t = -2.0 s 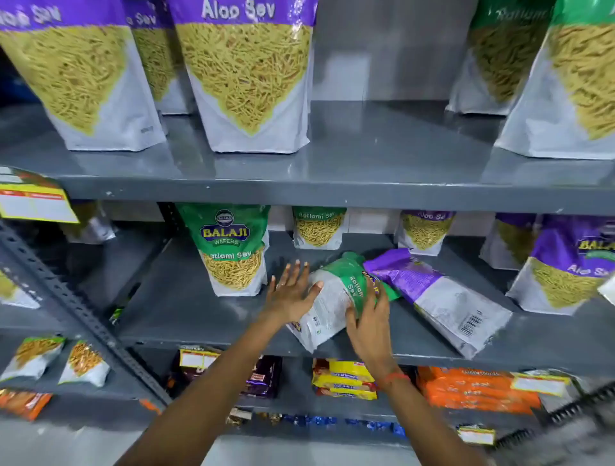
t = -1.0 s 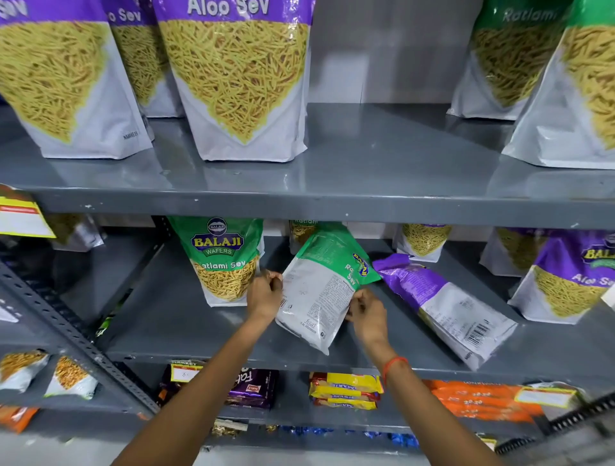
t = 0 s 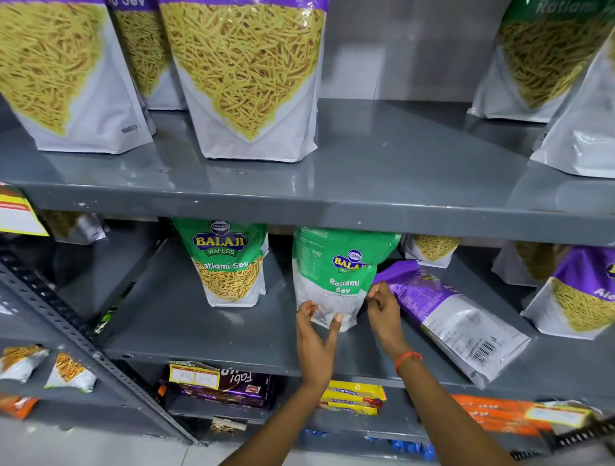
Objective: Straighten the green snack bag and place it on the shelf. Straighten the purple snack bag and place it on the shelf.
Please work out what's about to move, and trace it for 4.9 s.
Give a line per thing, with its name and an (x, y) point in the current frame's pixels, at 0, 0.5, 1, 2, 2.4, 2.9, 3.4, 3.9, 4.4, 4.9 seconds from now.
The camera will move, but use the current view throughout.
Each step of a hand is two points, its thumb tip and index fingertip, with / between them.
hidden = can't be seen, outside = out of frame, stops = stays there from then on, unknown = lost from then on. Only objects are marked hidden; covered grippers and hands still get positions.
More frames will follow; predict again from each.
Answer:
green Balaji Ratlami Sev bag: (336, 274) (326, 277) (327, 271) (322, 266) stops
purple Balaji Aloo Sev bag: (454, 320) (454, 320) (454, 320) (456, 320) (455, 320) (469, 286) (485, 290) (483, 288) (462, 281) (476, 275)
left hand: (340, 317)/(314, 301) (326, 311)/(307, 294) (294, 287)/(291, 282) (450, 333)/(436, 351) (439, 342)/(441, 344) (425, 292)/(428, 288) (436, 288)/(430, 279) (505, 328)/(455, 305) (437, 298)/(434, 290) (524, 316)/(535, 283)
right hand: (374, 307)/(370, 300) (370, 292)/(365, 278) (354, 294)/(353, 272) (480, 300)/(477, 305) (490, 315)/(484, 320) (509, 288)/(503, 291) (518, 319)/(507, 313) (502, 351)/(498, 337) (473, 321)/(488, 293) (542, 302)/(552, 280)

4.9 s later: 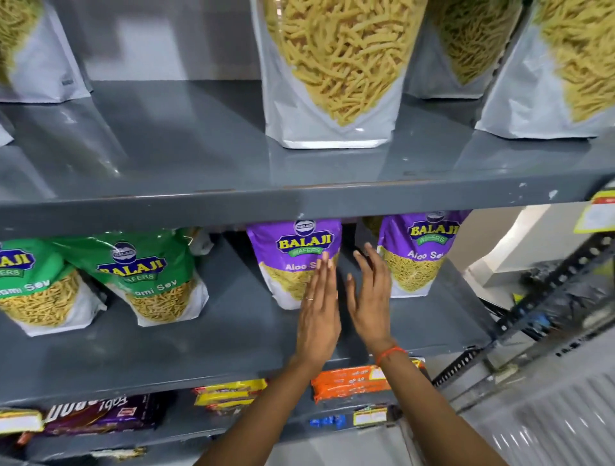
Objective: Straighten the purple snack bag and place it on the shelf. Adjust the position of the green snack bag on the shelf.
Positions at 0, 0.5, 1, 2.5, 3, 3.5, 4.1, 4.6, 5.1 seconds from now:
green Balaji Ratlami Sev bag: (142, 277) (142, 277) (142, 277) (142, 277) (142, 277) (156, 265) (149, 317) (108, 326) (108, 326)
purple Balaji Aloo Sev bag: (296, 261) (296, 261) (296, 261) (324, 285) (332, 299) stops
purple Balaji Aloo Sev bag: (420, 252) (411, 248) (436, 278) (450, 291) (450, 291) (450, 291) (450, 291) (450, 291) hidden
left hand: (334, 289)/(329, 257) (407, 297)/(386, 278) (426, 341)/(410, 317) (312, 355)/(290, 326) (225, 324)/(164, 291) (144, 321)/(134, 299) (129, 378)/(129, 352) (76, 340)/(74, 335) outside
right hand: (353, 273)/(359, 251) (423, 288)/(430, 266) (449, 333)/(457, 305) (353, 339)/(343, 314) (284, 344)/(274, 319) (179, 307)/(195, 281) (185, 362)/(191, 335) (193, 335)/(190, 327) outside

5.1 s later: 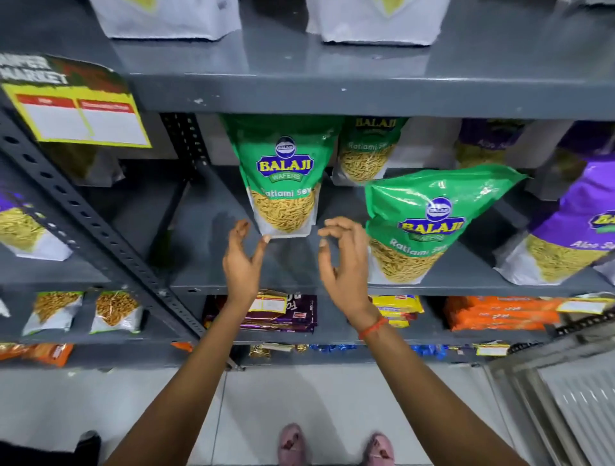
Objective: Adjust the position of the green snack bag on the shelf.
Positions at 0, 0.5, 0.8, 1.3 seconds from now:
green Balaji Ratlami Sev bag: (283, 175) (287, 182) (291, 212) (283, 213)
left hand: (267, 237)/(248, 223) (272, 228)/(268, 224) (272, 264)/(269, 250) (263, 267)/(263, 254)
right hand: (326, 240)/(322, 231) (298, 229)/(309, 207) (307, 267)/(315, 235) (300, 277)/(313, 245)

